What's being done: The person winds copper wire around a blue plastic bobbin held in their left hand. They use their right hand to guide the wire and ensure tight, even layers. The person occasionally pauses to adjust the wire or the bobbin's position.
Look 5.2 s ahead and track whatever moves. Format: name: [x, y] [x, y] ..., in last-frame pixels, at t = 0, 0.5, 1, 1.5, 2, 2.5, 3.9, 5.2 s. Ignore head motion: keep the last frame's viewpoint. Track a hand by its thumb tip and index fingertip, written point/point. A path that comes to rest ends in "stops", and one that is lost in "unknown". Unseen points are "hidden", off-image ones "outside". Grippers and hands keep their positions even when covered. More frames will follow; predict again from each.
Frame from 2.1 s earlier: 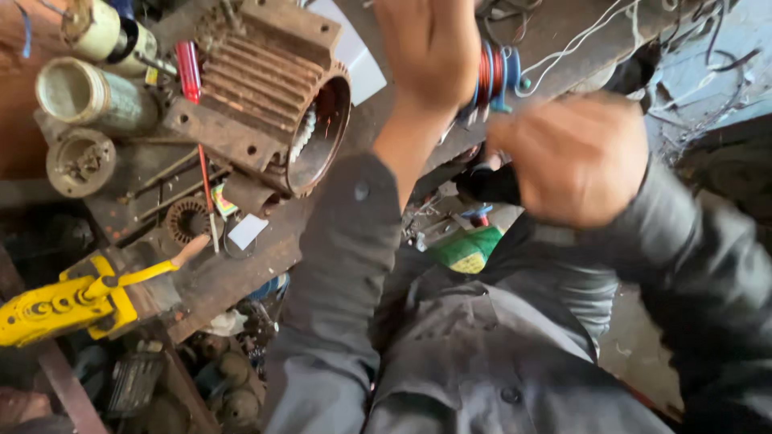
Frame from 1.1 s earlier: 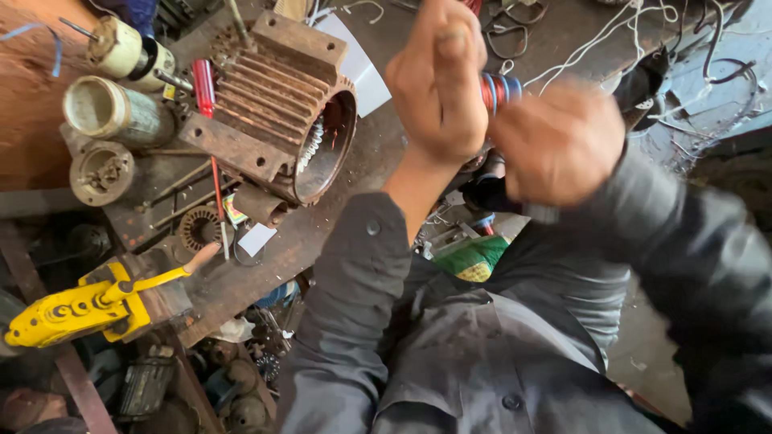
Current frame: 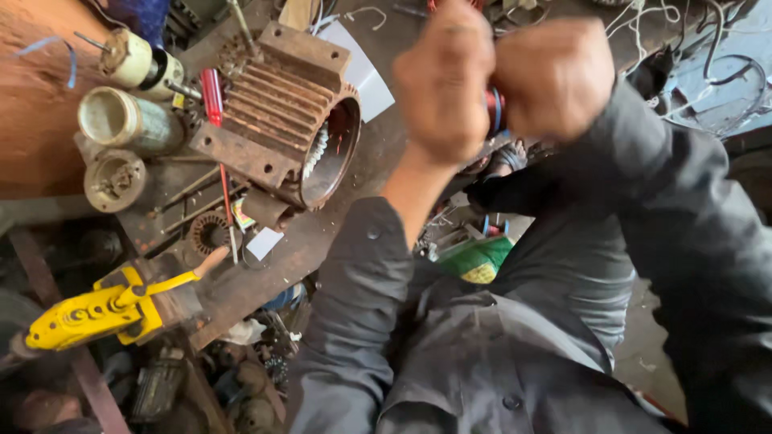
blue plastic bobbin with copper coils and metal handle: [495, 112] [473, 119] [481, 80] [479, 102] [482, 87] [484, 121] [472, 134] hidden
left hand: [440, 33]/[465, 60] [407, 20]/[436, 67] outside/[439, 11] [431, 19]/[462, 53] [423, 6]/[455, 16] [461, 40]/[473, 80] [382, 62]/[424, 93] unknown
right hand: [506, 100]/[501, 89] [471, 115]/[462, 108] [505, 202]/[485, 195] [470, 119]/[465, 112] [497, 187]/[492, 176] [469, 103]/[467, 92] [486, 120]/[473, 122] [462, 206]/[459, 171]

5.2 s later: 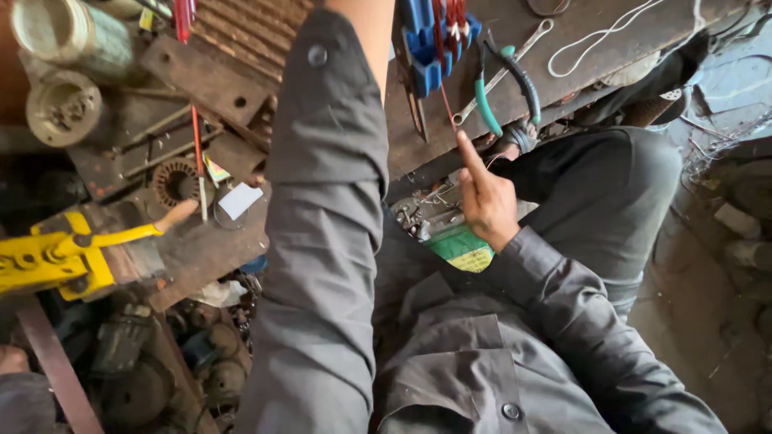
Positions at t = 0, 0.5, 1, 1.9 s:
strand of copper wire: [448, 106] hidden hidden [426, 166]
right hand: [463, 172]/[465, 131] [460, 174]/[448, 127] [451, 200]/[441, 151] [455, 213]/[444, 166]

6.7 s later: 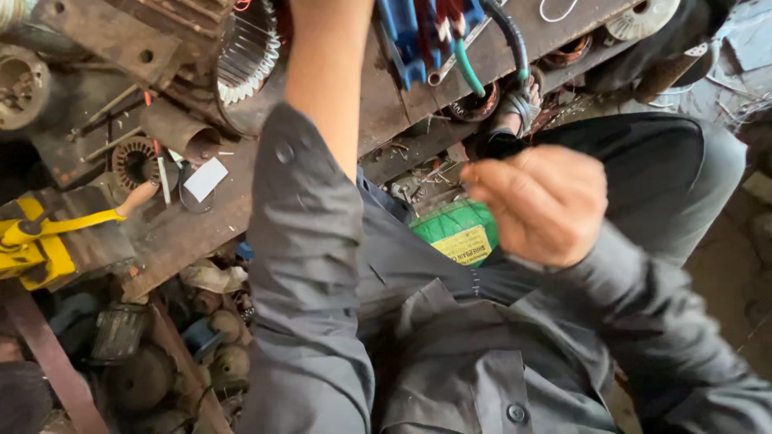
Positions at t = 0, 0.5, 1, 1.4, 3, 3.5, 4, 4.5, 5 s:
blue plastic bobbin with copper coils and metal handle: hidden hidden [471, 106] [449, 111] hidden [435, 66] [443, 89] [454, 119] [433, 68]
strand of copper wire: hidden hidden hidden [453, 88] hidden hidden [458, 193] [453, 178] [450, 169]
right hand: [465, 179]/[471, 167] [523, 173]/[521, 172] [504, 85]/[508, 85] [462, 75]/[465, 91] unknown

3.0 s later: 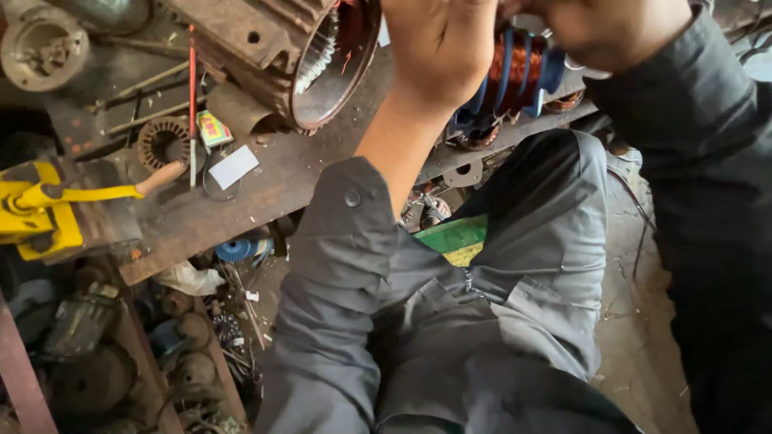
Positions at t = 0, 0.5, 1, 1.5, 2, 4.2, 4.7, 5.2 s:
blue plastic bobbin with copper coils and metal handle: hidden [496, 66] [512, 78] [532, 94] [501, 62] hidden hidden [531, 87]
strand of copper wire: hidden hidden [489, 185] [472, 181] [461, 179] hidden [481, 183] [487, 184]

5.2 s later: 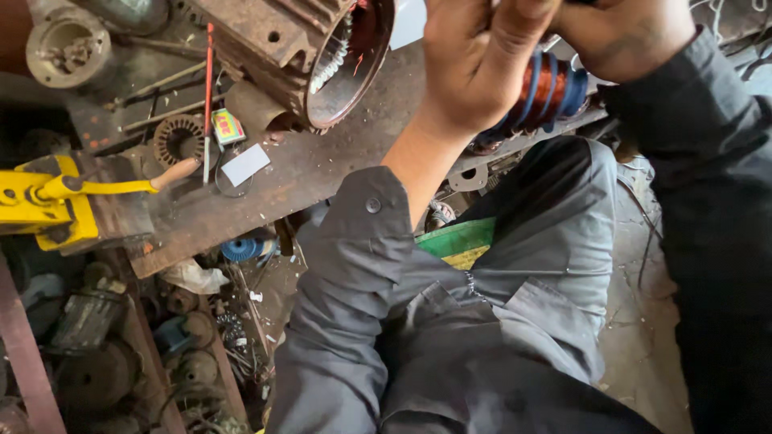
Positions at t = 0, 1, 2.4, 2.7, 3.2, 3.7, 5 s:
blue plastic bobbin with copper coils and metal handle: [545, 92] [534, 67] [557, 108] [554, 111] [537, 68] [578, 107] hidden
strand of copper wire: [494, 186] [514, 188] hidden hidden [482, 170] hidden hidden
left hand: [543, 1]/[544, 4] outside [572, 29]/[573, 5] [551, 55]/[557, 10] outside/[489, 6] [571, 48]/[568, 29] [581, 41]/[579, 29]

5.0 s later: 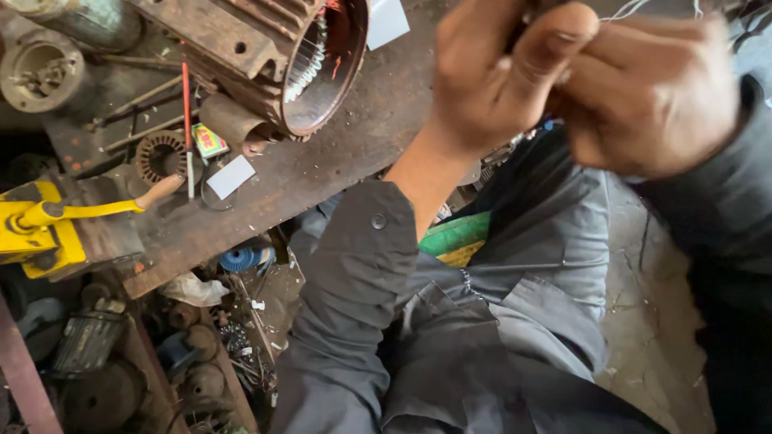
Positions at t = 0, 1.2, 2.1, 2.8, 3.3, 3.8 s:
blue plastic bobbin with copper coils and metal handle: hidden [488, 110] [567, 73] [538, 89] [584, 47] [569, 99]
left hand: [558, 26]/[559, 16] [336, 112]/outside [533, 19]/outside [493, 29]/outside [542, 17]/outside [563, 48]/outside
right hand: [561, 91]/[549, 80] [467, 135]/[465, 130] [570, 102]/[558, 97] [488, 128]/[484, 137] [515, 222]/[511, 208] [526, 43]/[520, 43]

